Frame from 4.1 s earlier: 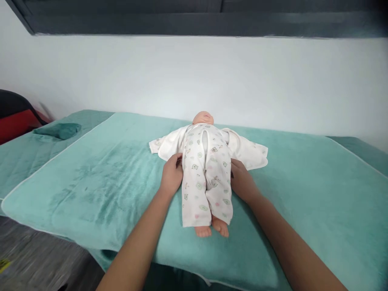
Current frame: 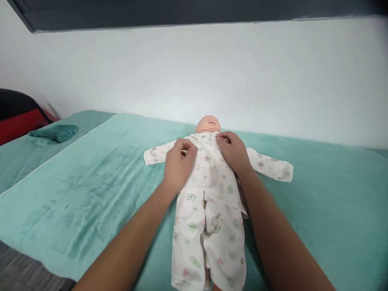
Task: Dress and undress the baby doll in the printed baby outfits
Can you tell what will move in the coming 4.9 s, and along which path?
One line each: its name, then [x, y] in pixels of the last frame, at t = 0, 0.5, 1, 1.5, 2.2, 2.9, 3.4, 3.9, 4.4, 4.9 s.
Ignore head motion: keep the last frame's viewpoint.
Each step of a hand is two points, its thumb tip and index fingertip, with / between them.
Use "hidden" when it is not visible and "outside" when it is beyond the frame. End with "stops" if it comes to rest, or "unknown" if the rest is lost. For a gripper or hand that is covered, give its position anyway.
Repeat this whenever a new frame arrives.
left hand: [194, 149]/[197, 151] [203, 130]/[209, 128] [205, 128]/[207, 129] [210, 129]/[212, 130] [209, 134]/[212, 129] [208, 135]/[209, 135] [205, 133]/[208, 128] [205, 140]/[209, 143] [204, 144]/[209, 140] [209, 140]/[206, 144]
right hand: [219, 138]/[217, 139] [219, 138]/[216, 132] [214, 128]/[214, 128] [214, 126]/[214, 126] [213, 129]/[212, 129] [212, 129]/[212, 128] [216, 127]/[215, 126] [211, 149]/[214, 146] [214, 145]/[213, 147] [216, 146]/[212, 144]

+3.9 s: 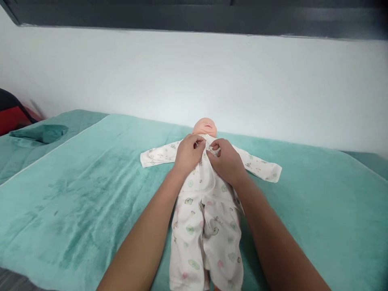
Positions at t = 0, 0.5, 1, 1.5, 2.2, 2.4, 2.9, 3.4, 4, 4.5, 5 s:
left hand: [203, 142]/[206, 146] [201, 147]/[206, 143] [206, 142]/[203, 146] [208, 140]/[204, 151] [203, 147]/[203, 145] [203, 157]/[205, 158] [210, 158]/[208, 160] [212, 155]/[212, 156] [215, 157]/[211, 157] [213, 160]/[209, 153] [213, 156]/[212, 153]
right hand: [208, 152]/[211, 148] [211, 147]/[209, 150] [213, 148]/[209, 146] [207, 149]/[207, 144] [212, 147]/[212, 147] [209, 157]/[211, 160] [211, 163]/[213, 168] [213, 154]/[215, 164] [214, 159]/[215, 157] [209, 165]/[214, 158] [214, 156]/[214, 159]

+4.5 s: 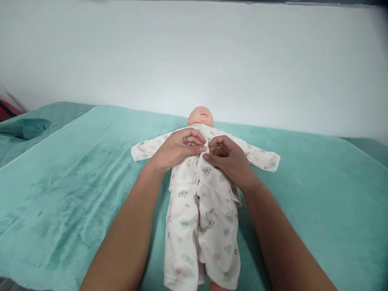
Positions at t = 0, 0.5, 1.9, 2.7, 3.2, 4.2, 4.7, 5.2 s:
white pastel-print baby pants: [202, 235] [202, 235] [202, 235] [202, 235] [202, 235] [198, 241] [198, 256] [204, 245]
left hand: [208, 151]/[204, 144] [208, 147]/[207, 143] [160, 184]/[166, 180] [126, 156]/[133, 149] [135, 176]/[139, 159] outside/[174, 289] outside outside
right hand: [204, 156]/[209, 149] [209, 147]/[210, 150] [231, 192]/[227, 195] [272, 153]/[269, 154] [246, 173]/[245, 162] outside outside/[242, 275] outside

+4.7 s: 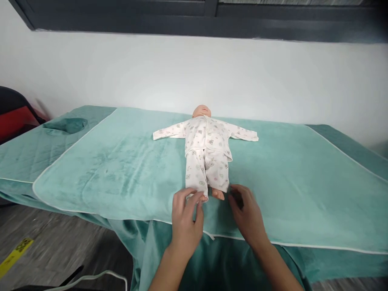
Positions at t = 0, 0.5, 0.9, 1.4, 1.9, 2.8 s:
left hand: [197, 202]/[203, 191] [221, 196]/[223, 187] [210, 196]/[215, 197] [204, 198]/[204, 188] [201, 201]/[206, 191] [195, 196]/[199, 203]
right hand: [231, 196]/[230, 187] [237, 199]/[232, 199] [235, 202]/[232, 200] [232, 201]/[230, 202] [233, 193]/[231, 199] [234, 182]/[230, 187]

